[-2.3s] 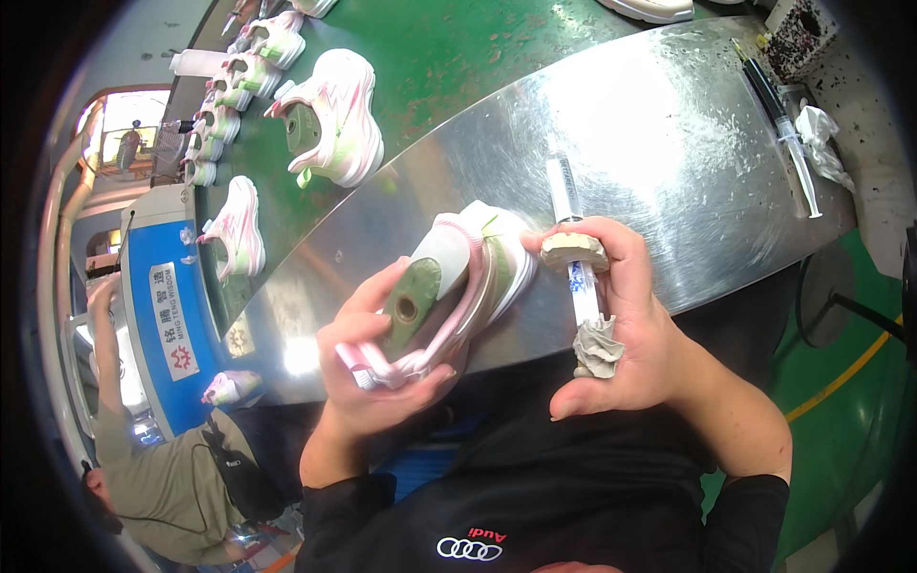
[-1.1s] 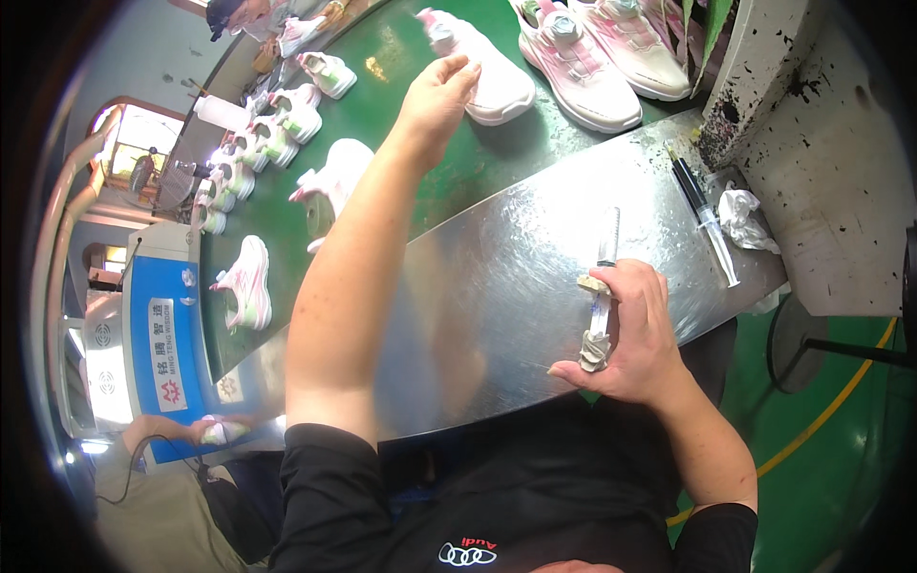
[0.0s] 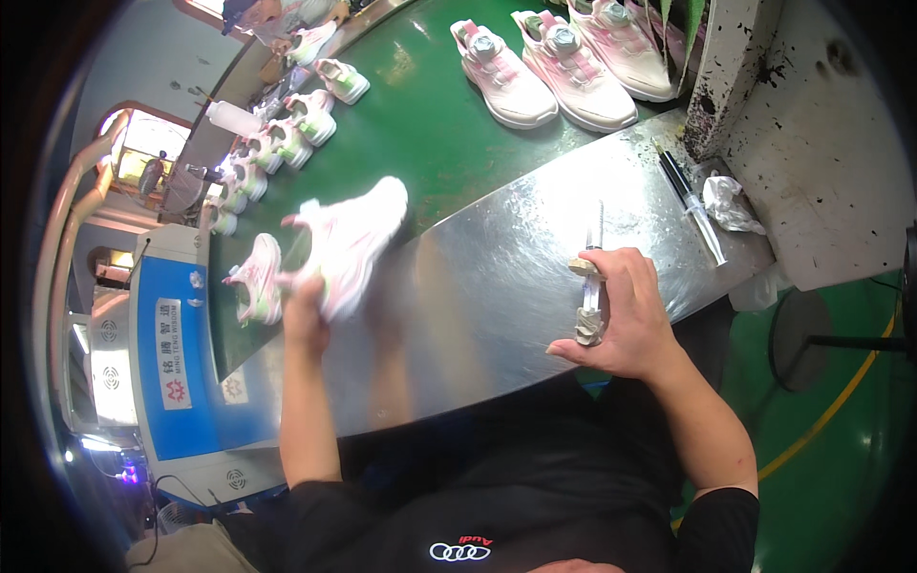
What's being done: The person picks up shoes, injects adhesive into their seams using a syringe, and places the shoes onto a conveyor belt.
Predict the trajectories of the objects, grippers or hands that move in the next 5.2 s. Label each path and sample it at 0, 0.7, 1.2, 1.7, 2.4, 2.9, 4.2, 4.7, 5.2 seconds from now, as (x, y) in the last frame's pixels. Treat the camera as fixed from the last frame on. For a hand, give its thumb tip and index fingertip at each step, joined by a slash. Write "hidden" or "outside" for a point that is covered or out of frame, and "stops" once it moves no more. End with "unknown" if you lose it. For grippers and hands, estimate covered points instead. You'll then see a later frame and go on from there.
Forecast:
clear syringe wrapped with tape: (590, 279) (624, 294) (606, 345) (508, 408) (499, 418) (516, 401) (560, 420) (587, 438) (589, 432)
pink and white sneaker: (347, 246) (413, 303) (432, 333) (439, 367) (445, 372) (430, 363) (412, 329) (425, 329) (436, 330)
left hand: (316, 280)/(320, 264) (372, 237)/(378, 238) (379, 303)/(389, 247) (406, 383)/(393, 299) (415, 394)/(390, 313) (398, 371)/(387, 289) (344, 290)/(386, 253) unknown
right hand: (555, 344)/(587, 257) (610, 368)/(638, 256) (678, 486)/(614, 294) (675, 569)/(498, 403) (663, 566)/(474, 409) (672, 547)/(508, 397) (641, 525)/(566, 419) (658, 532)/(588, 436) (659, 525)/(590, 434)

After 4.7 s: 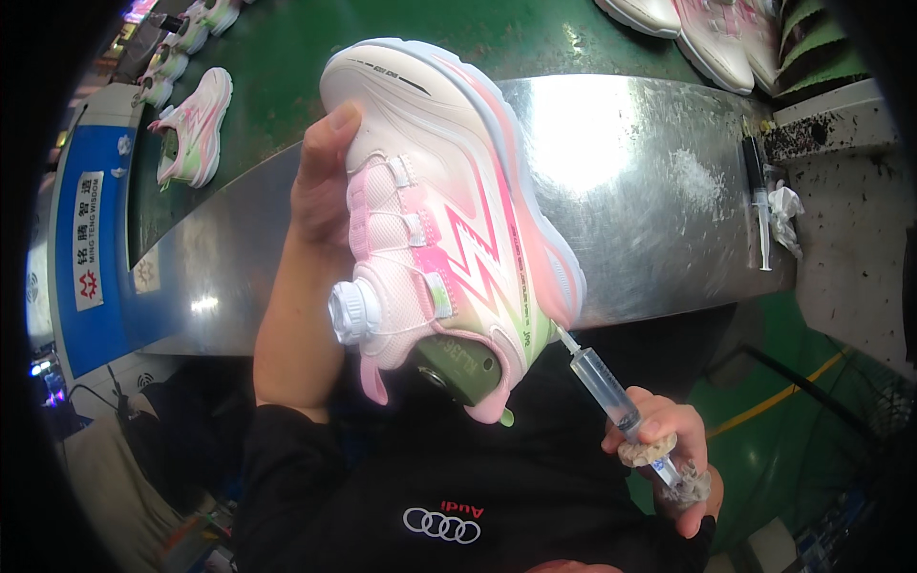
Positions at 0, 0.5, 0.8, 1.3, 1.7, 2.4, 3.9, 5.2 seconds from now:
clear syringe wrapped with tape: (632, 427) (627, 417) (618, 395) (586, 382) (577, 398) (634, 493) (643, 476) (692, 284)
pink and white sneaker: (441, 233) (438, 235) (417, 242) (398, 269) (426, 301) (472, 311) (546, 260) (443, 299)
right hand: (691, 539)/(641, 429) (681, 527)/(637, 422) (661, 512)/(623, 397) (609, 510)/(582, 381) (593, 520)/(573, 394) outside/(632, 492) (575, 539)/(621, 495) (626, 335)/(701, 259)

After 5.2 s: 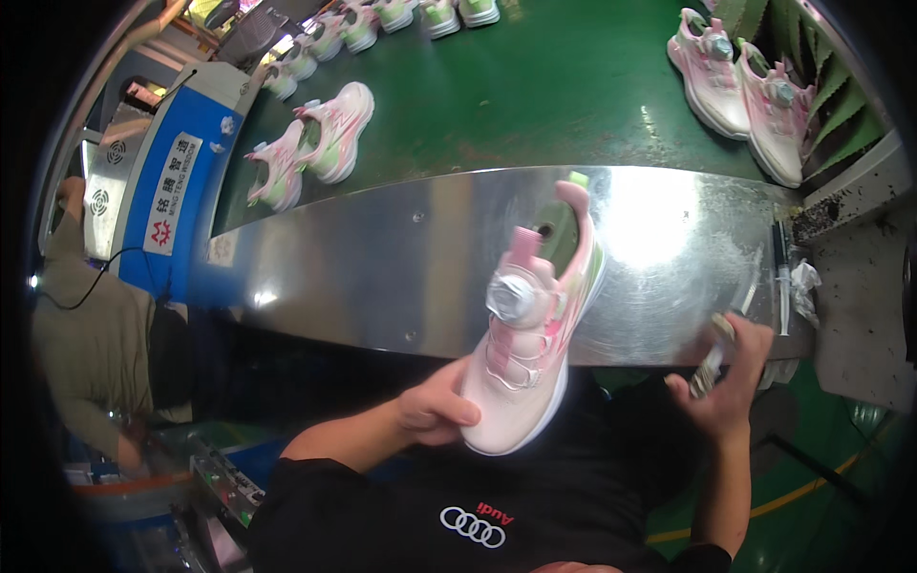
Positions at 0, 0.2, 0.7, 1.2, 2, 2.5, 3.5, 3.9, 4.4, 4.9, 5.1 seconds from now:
clear syringe wrapped with tape: (721, 337) (731, 298) (734, 301) (704, 297) (732, 316) (726, 346) (727, 377) (707, 379) (707, 370) (697, 367) (689, 366)
pink and white sneaker: (534, 318) (622, 208) (681, 92) stops
pink and white sneaker: (337, 132) (337, 132) (337, 132) (308, 137) (454, 231) (437, 221) (573, 314) (577, 331) (573, 318) (552, 288) (547, 280)
left hand: (477, 421)/(528, 361) (592, 291)/(609, 246) (380, 153)/(397, 161) (271, 175)/(279, 167) (363, 263)/(383, 266) (382, 169)/(400, 157) (526, 311)/(544, 204) (537, 338)/(556, 221) (526, 312)/(543, 198) (506, 261)/(519, 164) (500, 231)/(519, 158)
right hand: (665, 376)/(729, 316) (680, 341)/(736, 287) (683, 343)/(737, 291) (653, 332)/(709, 279) (683, 358)/(738, 294) (678, 401)/(739, 314) (827, 526)/(767, 365) (822, 519)/(731, 360) (824, 516)/(734, 355) (784, 498)/(719, 346) (770, 495)/(713, 353)

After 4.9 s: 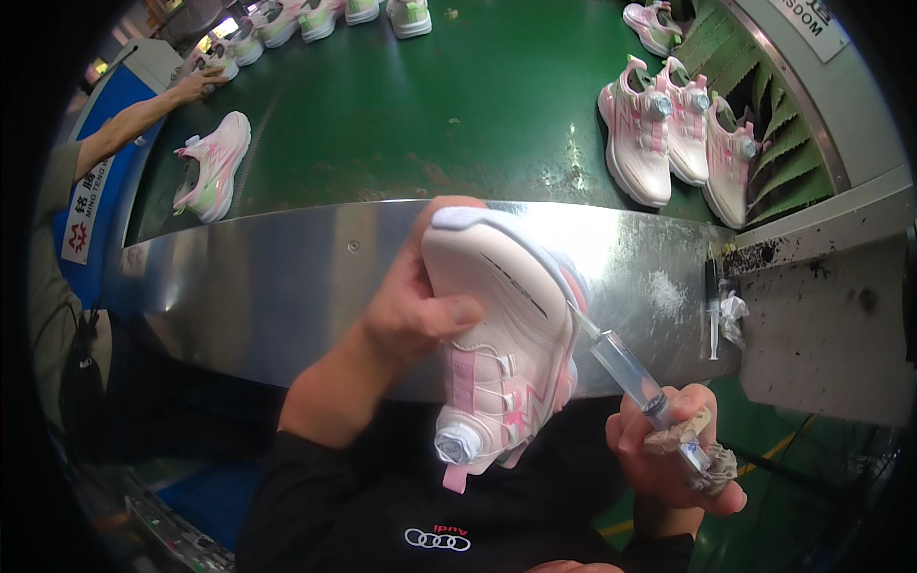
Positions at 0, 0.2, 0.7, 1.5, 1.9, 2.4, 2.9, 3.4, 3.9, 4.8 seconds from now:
clear syringe wrapped with tape: (661, 415) (650, 412) (625, 440) (611, 461) (608, 454) (583, 431) (573, 443) (583, 483) (651, 539) (642, 522)
pink and white sneaker: (504, 337) (497, 327) (487, 314) (485, 312) (470, 315) (431, 319) (443, 360) (457, 372) (499, 373) (535, 354)
left hand: (473, 321)/(483, 212) (466, 290)/(478, 201) (446, 248)/(493, 213) (430, 198)/(493, 206) (418, 195)/(456, 199) (346, 272)/(362, 260) (374, 421)/(375, 367) (444, 477)/(470, 416) (542, 470)/(569, 425) (598, 425)/(612, 399)
right hand: (744, 504)/(681, 398) (731, 503)/(671, 399) (697, 519)/(633, 430) (674, 534)/(617, 458) (652, 534)/(611, 449) (610, 517)/(577, 423) (584, 538)/(573, 437) outside/(577, 474) outside/(653, 543) outside/(634, 530)

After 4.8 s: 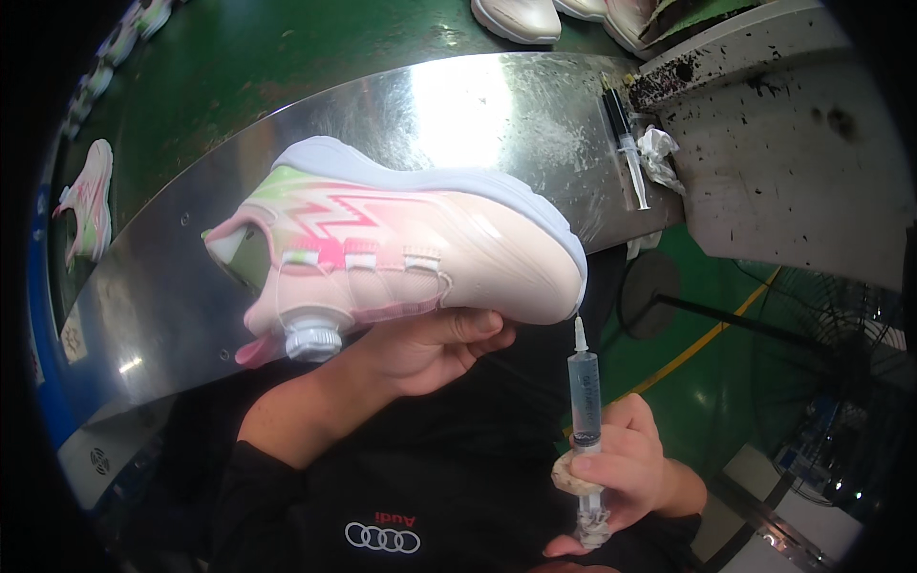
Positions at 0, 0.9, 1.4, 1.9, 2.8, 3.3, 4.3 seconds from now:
clear syringe wrapped with tape: (586, 444) (552, 422) (550, 418) (591, 306) (541, 240) (426, 157) (399, 171)
pink and white sneaker: (401, 251) (399, 235) (398, 226) (295, 290) (284, 254) (273, 251) (279, 248)
right hand: (550, 542)/(570, 462) (511, 487)/(530, 443) (511, 484)/(529, 439) (554, 416)/(596, 293) (495, 386)/(552, 219) (384, 260)/(434, 131) (376, 258)/(397, 144)

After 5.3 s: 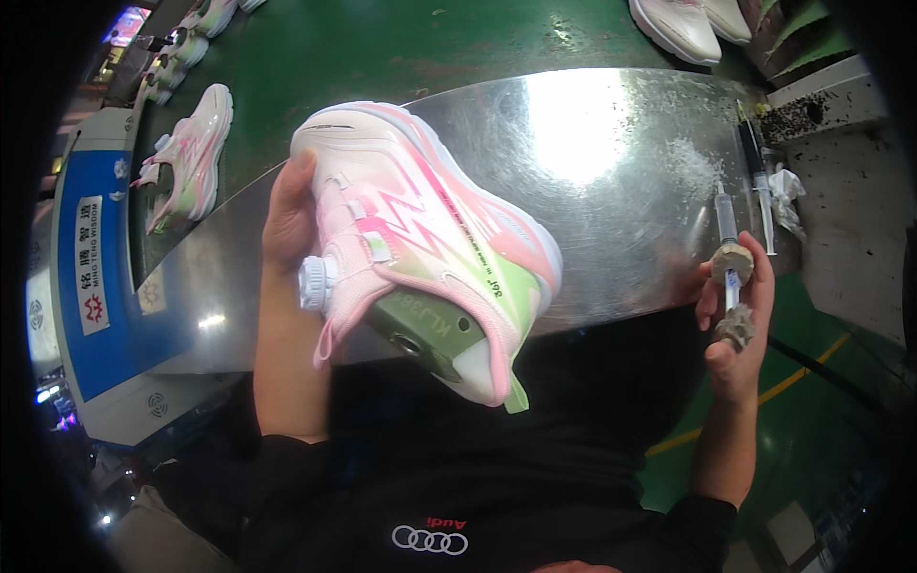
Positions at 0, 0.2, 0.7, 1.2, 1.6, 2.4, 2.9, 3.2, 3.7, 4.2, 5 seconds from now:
clear syringe wrapped with tape: (731, 262) (723, 285) (670, 396) (644, 377) (641, 385) (685, 399) (762, 317) (719, 229) (714, 221) (703, 225) (698, 221)
pink and white sneaker: (423, 251) (422, 254) (413, 263) (417, 261) (415, 260) (418, 262) (417, 262) (427, 287) outside stops
left hand: (307, 154)/(356, 140) (306, 154)/(351, 138) (288, 172)/(335, 142) (293, 174)/(335, 146) (291, 172)/(337, 143) (296, 173)/(338, 142) (289, 187)/(326, 151) (307, 354)/(345, 304) (580, 82)/(596, 98) (174, 202)/(198, 198) (160, 186)/(178, 199)
right hand: (718, 358)/(738, 236) (721, 389)/(731, 259) (773, 481)/(688, 375) (764, 445)/(650, 360) (747, 466)/(653, 375) (777, 486)/(712, 404) (716, 469)/(774, 290) (659, 332)/(721, 217) (647, 303)/(717, 208) (637, 303)/(709, 207) (634, 286)/(708, 200)

